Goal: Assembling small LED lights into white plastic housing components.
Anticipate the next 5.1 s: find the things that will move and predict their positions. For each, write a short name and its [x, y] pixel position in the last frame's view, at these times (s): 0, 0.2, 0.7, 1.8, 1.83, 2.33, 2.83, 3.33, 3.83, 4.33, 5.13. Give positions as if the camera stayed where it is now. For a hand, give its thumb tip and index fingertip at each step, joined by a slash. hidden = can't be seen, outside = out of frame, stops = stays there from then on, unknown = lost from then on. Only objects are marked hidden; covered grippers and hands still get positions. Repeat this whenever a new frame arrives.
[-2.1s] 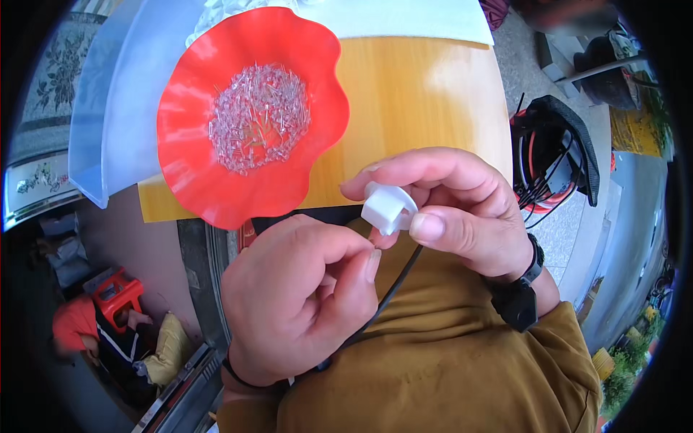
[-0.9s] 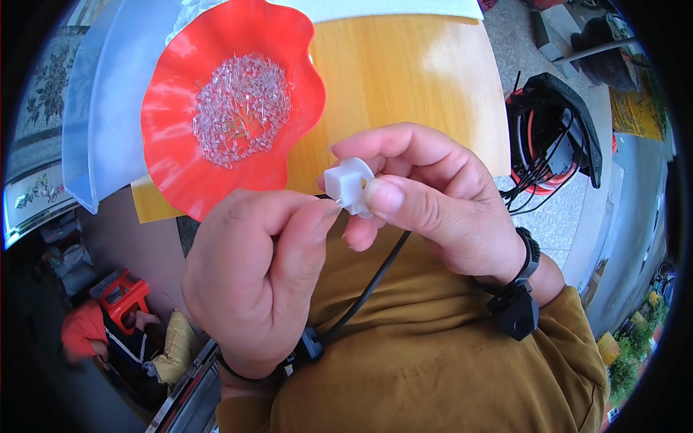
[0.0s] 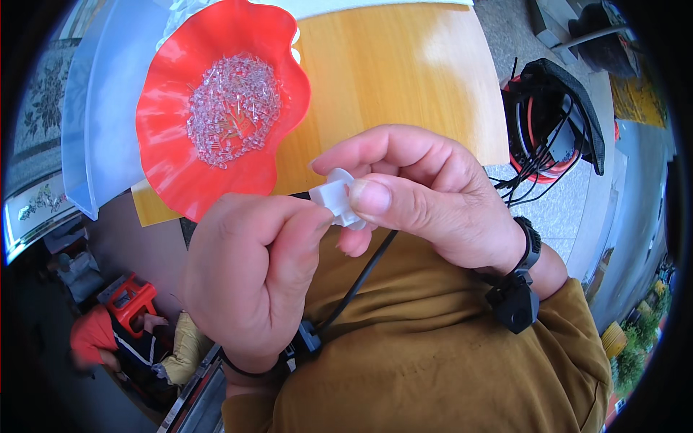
white plastic housing: [337, 198] [339, 195] [343, 201] [342, 206] [341, 205] [373, 211] [391, 223] [396, 224] [395, 220] [347, 209] [348, 272]
clear LED with wire legs: hidden hidden [326, 220] [373, 222] [373, 221] [397, 207] [413, 218] [414, 217] [416, 215] [374, 212] [373, 282]
left hand: [304, 214]/[295, 208] [328, 204]/[310, 204] [308, 227]/[296, 224] [323, 223]/[288, 177] [326, 225]/[291, 183] [371, 243]/[340, 224] [372, 252]/[359, 233] [377, 253]/[367, 232] [380, 251]/[368, 235] [336, 235]/[322, 226] [330, 300]/[314, 269]
right hand: [368, 186]/[322, 166] [368, 186]/[324, 165] [374, 189]/[326, 168] [378, 181]/[336, 180] [375, 180]/[335, 180] [394, 77]/[364, 170] [414, 68]/[385, 195] [423, 71]/[390, 195] [425, 68]/[387, 197] [399, 81]/[346, 195] [386, 318]/[331, 261]

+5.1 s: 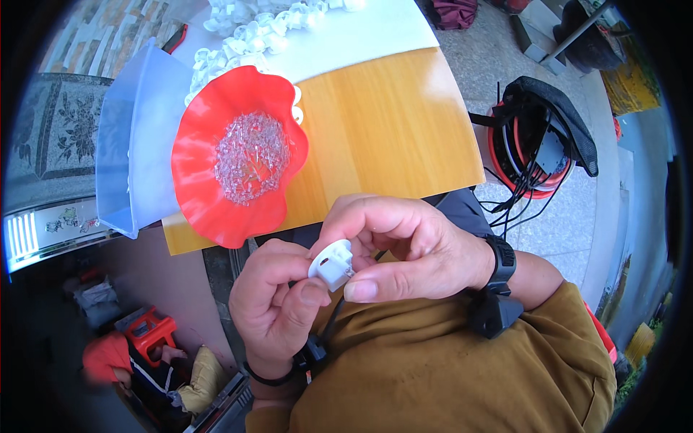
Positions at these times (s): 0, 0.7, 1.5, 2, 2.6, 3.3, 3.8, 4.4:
white plastic housing: [332, 265] [376, 331] [356, 323] [275, 291] [237, 268] [189, 213] hidden hidden
clear LED with wire legs: [351, 273] [395, 335] hidden hidden hidden [197, 211] hidden hidden
left hand: [320, 286]/[312, 268] [361, 343]/[348, 334] [350, 336]/[337, 340] [275, 311]/[259, 308] [239, 286]/[231, 279] [189, 234]/[173, 223] [104, 206]/[96, 200] [265, 190]/[258, 180]
right hand: [357, 295]/[319, 255] [403, 358]/[367, 331] [386, 333]/[343, 300] [302, 299]/[270, 266] [253, 277]/[238, 246] [202, 223]/[182, 182] [270, 13]/[276, 9] [330, 33]/[326, 17]

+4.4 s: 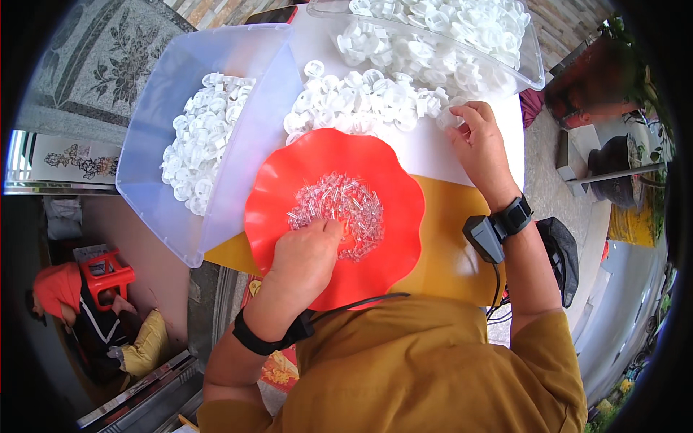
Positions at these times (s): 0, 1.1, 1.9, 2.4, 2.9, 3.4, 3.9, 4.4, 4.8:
white plastic housing: [449, 118] [430, 118] [425, 153] [423, 259] [402, 271] [404, 279] [409, 279] [418, 281] [420, 284]
clear LED with wire legs: hidden [323, 283] [324, 309] [366, 308] [369, 305] [370, 312] [375, 307] [381, 309] [381, 306]
left hand: [333, 247]/[330, 236] [309, 283]/[308, 276] [313, 308]/[314, 303] [353, 314]/[350, 299] [354, 309]/[351, 295] [362, 314]/[358, 304] [367, 309]/[363, 301] [374, 311]/[370, 304] [374, 307]/[368, 302]
right hand: [451, 133]/[454, 113] [433, 130]/[443, 117] [431, 158]/[439, 138] [417, 286]/[426, 246] [421, 293]/[405, 250] [413, 307]/[411, 273] [414, 308]/[417, 277] [418, 311]/[428, 283] [420, 313]/[431, 287]

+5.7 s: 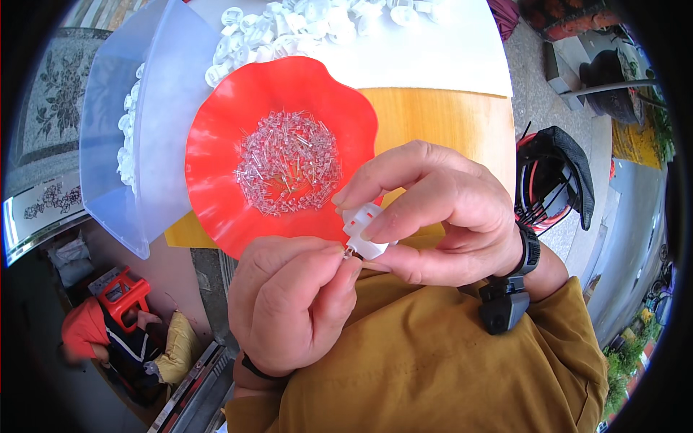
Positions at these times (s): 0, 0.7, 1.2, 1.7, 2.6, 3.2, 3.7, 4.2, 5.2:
white plastic housing: [366, 231] [362, 234] [366, 226] [352, 241] [347, 250] [343, 261] [339, 260] [341, 253] [341, 250]
clear LED with wire legs: [349, 252] [337, 255] [347, 242] [333, 246] [329, 245] [320, 254] [323, 257] hidden hidden
left hand: [350, 260]/[333, 251] [324, 260]/[319, 247] [330, 252]/[333, 232] [328, 259]/[313, 229] [361, 261]/[320, 216] [390, 287]/[308, 258] [386, 284]/[303, 262] [382, 274]/[311, 261] [380, 267]/[316, 256]
right hand: [379, 259]/[381, 236] [371, 256]/[364, 224] [373, 251]/[369, 220] [365, 242]/[347, 218] [370, 225]/[339, 231] unknown

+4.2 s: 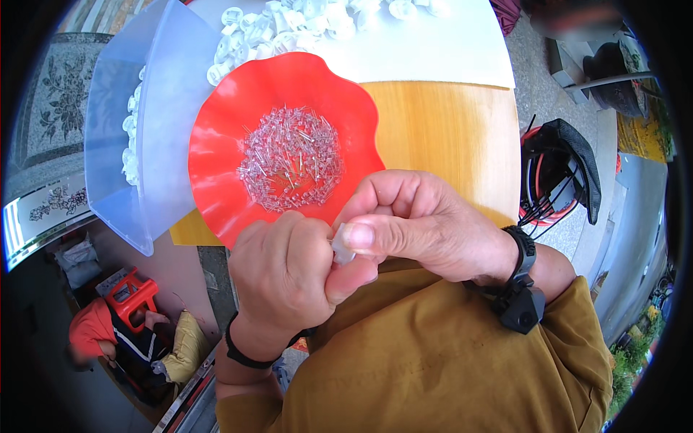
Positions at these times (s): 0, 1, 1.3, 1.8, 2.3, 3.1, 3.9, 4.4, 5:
white plastic housing: [342, 246] [343, 242] [339, 241] [339, 251] [241, 246] hidden hidden hidden hidden
white plastic housing: hidden hidden hidden hidden hidden hidden [330, 211] [322, 242] [329, 215]
left hand: [384, 267]/[313, 254] [382, 260]/[318, 250] [379, 266]/[310, 235] [386, 267]/[315, 250] [256, 269]/[225, 238] [293, 184]/[283, 177] [271, 229]/[267, 190] [271, 260]/[231, 179] [289, 272]/[270, 236]
right hand: [350, 223]/[343, 236] [350, 219]/[345, 234] [351, 209]/[342, 233] [343, 222]/[339, 239] [341, 192]/[325, 197] [409, 22]/[408, 8] [351, 250]/[307, 198] [303, 274]/[291, 256] [301, 235]/[302, 238]

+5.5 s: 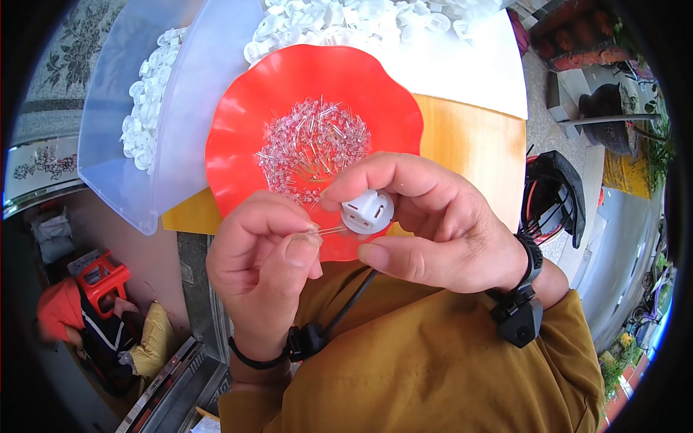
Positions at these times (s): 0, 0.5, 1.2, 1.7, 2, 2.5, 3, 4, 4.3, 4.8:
white plastic housing: [367, 211] [361, 223] [349, 228] [352, 232] [361, 227] [373, 231] [377, 223] stops
clear LED with wire legs: [322, 232] [342, 249] [325, 250] [329, 251] [326, 251] [345, 255] [350, 252] [364, 247] [364, 244] [361, 241]
left hand: [309, 238]/[304, 226] [324, 250]/[323, 241] [313, 250]/[312, 237] [314, 253]/[312, 241] [317, 259]/[312, 247] [339, 262]/[328, 246] [339, 257]/[329, 245] [350, 250]/[340, 245] [343, 259]/[337, 245] [350, 242]/[337, 245]
right hand: [373, 248]/[342, 203] [382, 247]/[340, 192] [380, 239]/[345, 177] [380, 245]/[337, 198] [389, 249]/[350, 181] [402, 264]/[374, 200] [400, 261]/[385, 209] [404, 264]/[382, 197] [411, 262]/[381, 195] [407, 252]/[378, 188]

